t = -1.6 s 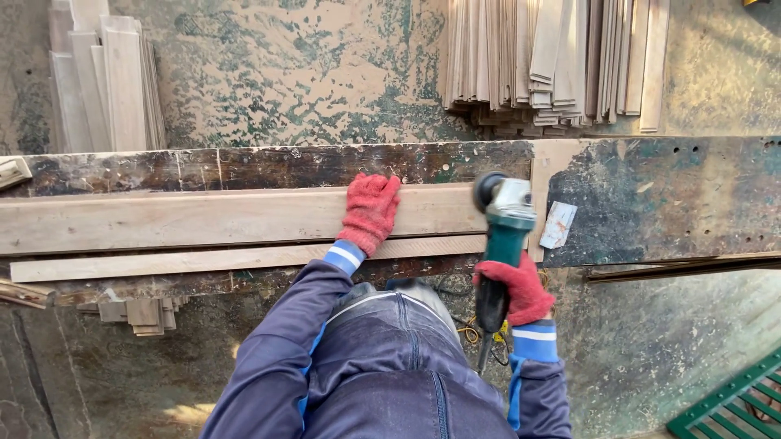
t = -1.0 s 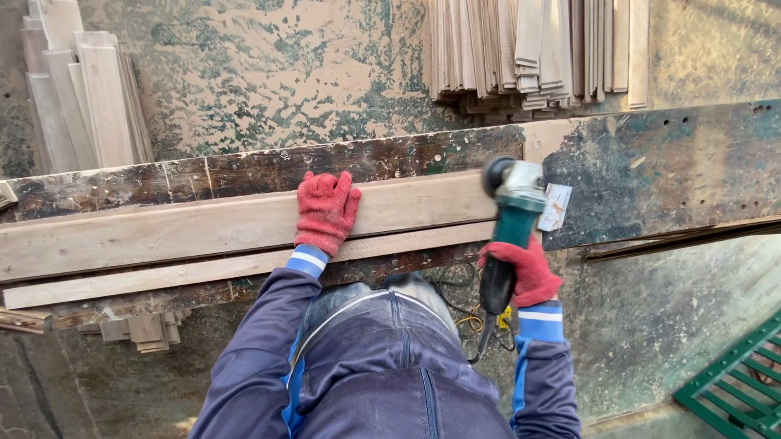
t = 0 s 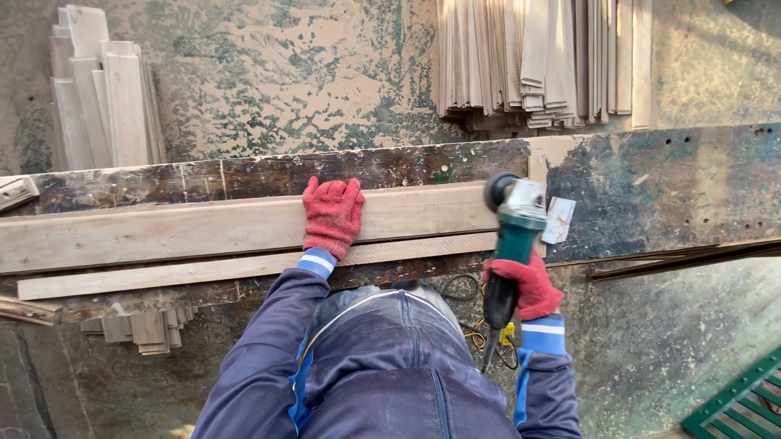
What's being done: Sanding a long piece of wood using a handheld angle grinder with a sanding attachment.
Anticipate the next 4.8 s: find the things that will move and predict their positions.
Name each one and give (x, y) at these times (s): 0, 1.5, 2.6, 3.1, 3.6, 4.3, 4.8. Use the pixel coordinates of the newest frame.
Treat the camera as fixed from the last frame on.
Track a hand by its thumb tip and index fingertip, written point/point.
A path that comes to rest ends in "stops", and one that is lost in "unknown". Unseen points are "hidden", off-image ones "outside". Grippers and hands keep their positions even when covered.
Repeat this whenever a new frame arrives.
left hand: (362, 196)/(358, 184) (323, 195)/(313, 203) (326, 195)/(316, 200) stops
right hand: (490, 265)/(500, 250) (454, 257)/(466, 246) (504, 281)/(515, 270) (444, 304)/(457, 279) (470, 286)/(481, 267) (444, 302)/(456, 275) (485, 285)/(491, 268)

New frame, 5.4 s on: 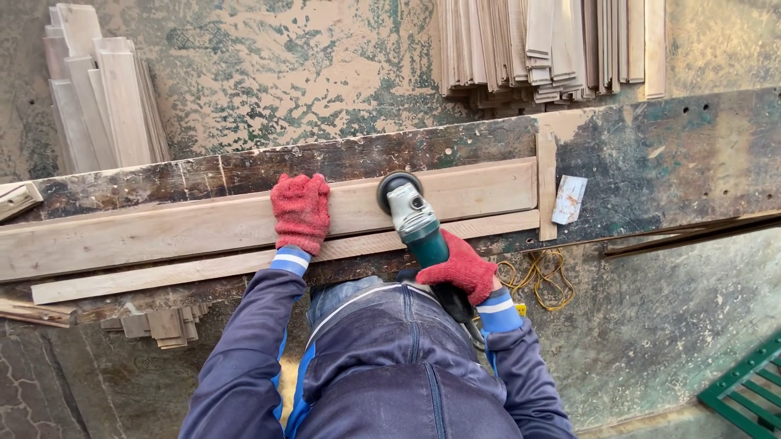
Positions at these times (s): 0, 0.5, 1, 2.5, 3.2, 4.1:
left hand: (329, 188)/(322, 192) (331, 187)/(323, 191) (331, 187)/(322, 193) (265, 190)/(256, 182) (246, 186)/(240, 175) (218, 188)/(205, 192)
right hand: (413, 283)/(421, 243) (519, 245)/(524, 236) (430, 286)/(438, 251) (492, 258)/(495, 248) (358, 267)/(373, 238) (322, 272)/(341, 252)

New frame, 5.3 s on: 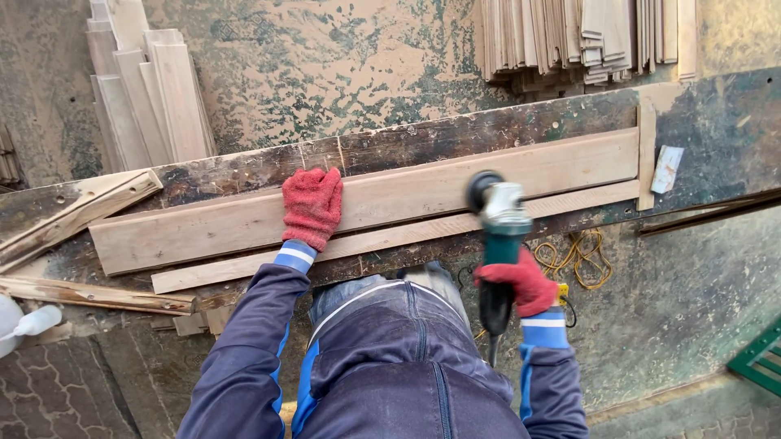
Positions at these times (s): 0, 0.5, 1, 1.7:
right hand: (483, 275)/(484, 256) (485, 272)/(491, 251) (423, 293)/(426, 253) (485, 245)/(492, 238)

